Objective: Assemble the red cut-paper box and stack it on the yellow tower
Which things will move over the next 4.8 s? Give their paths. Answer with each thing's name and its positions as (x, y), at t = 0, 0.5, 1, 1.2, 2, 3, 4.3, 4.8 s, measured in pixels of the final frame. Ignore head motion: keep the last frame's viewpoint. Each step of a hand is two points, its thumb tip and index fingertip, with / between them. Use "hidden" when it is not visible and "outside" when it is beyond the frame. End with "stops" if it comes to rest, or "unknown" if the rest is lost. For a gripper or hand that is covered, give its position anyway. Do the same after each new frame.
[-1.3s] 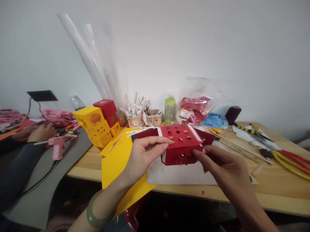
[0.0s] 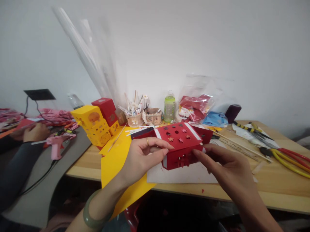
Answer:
left hand: (168, 150)/(171, 149) (175, 156)/(170, 149) (175, 155)/(172, 150) (173, 154)/(171, 150) (171, 154)/(170, 149) (185, 163)/(179, 155) (168, 163)/(162, 164) (168, 170)/(160, 171)
right hand: (193, 150)/(195, 159) (194, 149)/(198, 160) (195, 150)/(196, 157) (195, 150)/(195, 151) (183, 158)/(182, 149) (184, 163)/(185, 160) (185, 166)/(185, 160) (185, 169)/(185, 167)

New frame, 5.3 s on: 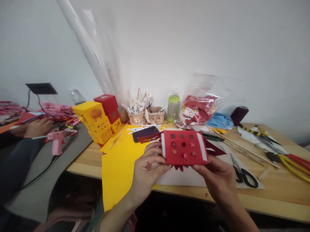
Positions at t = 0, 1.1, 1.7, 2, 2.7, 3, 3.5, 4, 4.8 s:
red cut-paper box: (184, 148) (165, 139) (164, 127) (175, 132) (167, 136) (171, 142) (180, 149) (175, 144) (171, 152)
left hand: (171, 166)/(167, 166) (163, 142)/(154, 128) (146, 119)/(153, 123) (154, 129)/(166, 133) (167, 152)/(164, 135) (170, 158)/(171, 144) (174, 168)/(162, 142) (176, 156)/(170, 137) (180, 160)/(178, 150)
right hand: (190, 165)/(193, 159) (183, 141)/(176, 135) (189, 153)/(205, 130) (173, 155)/(203, 123) (198, 145)/(203, 128) (194, 156)/(196, 132) (187, 165)/(192, 145) (188, 158)/(184, 147) (181, 154)/(178, 156)

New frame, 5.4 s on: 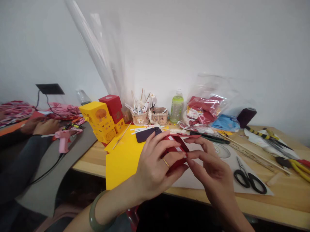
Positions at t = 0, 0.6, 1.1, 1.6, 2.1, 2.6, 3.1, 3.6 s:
red cut-paper box: (176, 151) (177, 150) (177, 148) (176, 147) (180, 129) (189, 103) (192, 100) (184, 110)
left hand: (184, 161)/(186, 156) (186, 165)/(187, 158) (185, 161)/(187, 157) (184, 162)/(186, 156) (183, 134)/(187, 132) (190, 105)/(193, 105) (186, 107)/(190, 106) (179, 106)/(182, 107)
right hand: (186, 157)/(183, 160) (186, 155)/(184, 160) (187, 158)/(183, 159) (186, 155)/(181, 159) (190, 133)/(188, 138) (194, 106)/(190, 111) (190, 107)/(188, 110) (192, 108)/(190, 112)

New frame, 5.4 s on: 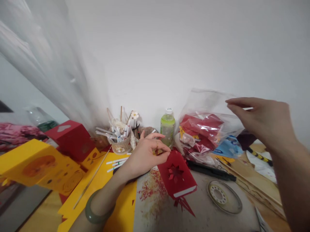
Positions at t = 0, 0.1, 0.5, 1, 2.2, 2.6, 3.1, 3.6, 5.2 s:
red cut-paper box: (176, 174) (176, 174) (174, 178) (174, 167) (171, 153) (170, 155) (170, 162) (172, 166) (174, 166)
left hand: (167, 153)/(170, 157) (166, 153)/(171, 156) (162, 157)/(167, 164) (178, 168)/(174, 164) (171, 157)/(168, 161) (170, 158)/(169, 161) (171, 158)/(170, 160) (172, 162)/(172, 161) (172, 157)/(171, 157)
right hand: (233, 108)/(213, 113) (232, 106)/(218, 104) (181, 163)/(172, 152) (180, 158)/(182, 161) (182, 157)/(174, 154) (179, 156)/(173, 154) (180, 153)/(174, 151) (182, 153)/(176, 157) (179, 153)/(174, 153)

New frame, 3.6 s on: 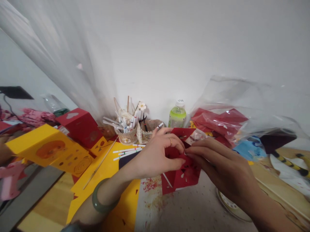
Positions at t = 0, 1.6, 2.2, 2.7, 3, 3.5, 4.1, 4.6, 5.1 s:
red cut-paper box: (182, 164) (183, 166) (182, 165) (186, 157) (190, 158) (185, 172) (185, 149) (188, 165) (179, 162)
white tape backing strip: hidden hidden hidden hidden hidden (205, 166) (189, 158) (186, 154) (184, 148)
left hand: (181, 160)/(182, 160) (181, 155)/(181, 154) (183, 156)/(182, 153) (178, 153)/(175, 153) (179, 156)/(176, 156) (168, 168)/(162, 160) (189, 168)/(187, 161) (183, 155)/(183, 159) (174, 145)/(176, 147)

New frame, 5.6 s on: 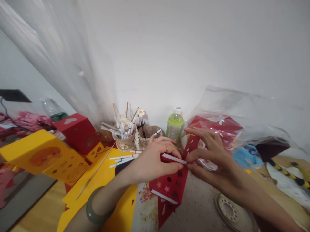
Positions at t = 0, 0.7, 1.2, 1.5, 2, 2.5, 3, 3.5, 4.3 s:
red cut-paper box: (173, 175) (182, 163) (183, 158) (182, 160) (181, 161) (181, 164) (182, 164) (181, 165) (179, 166)
white tape backing strip: (174, 159) (184, 150) (187, 150) (187, 150) (186, 150) (186, 152) hidden hidden hidden
left hand: (181, 166)/(181, 166) (175, 153)/(176, 157) (178, 160)/(181, 163) (177, 160)/(180, 164) (179, 163)/(179, 163) (178, 163)/(179, 164) stops
right hand: (189, 163)/(187, 167) (195, 148)/(192, 147) (191, 161)/(184, 158) (189, 162)/(184, 160) (189, 160)/(183, 159) (190, 161)/(183, 160) (188, 160)/(183, 160) stops

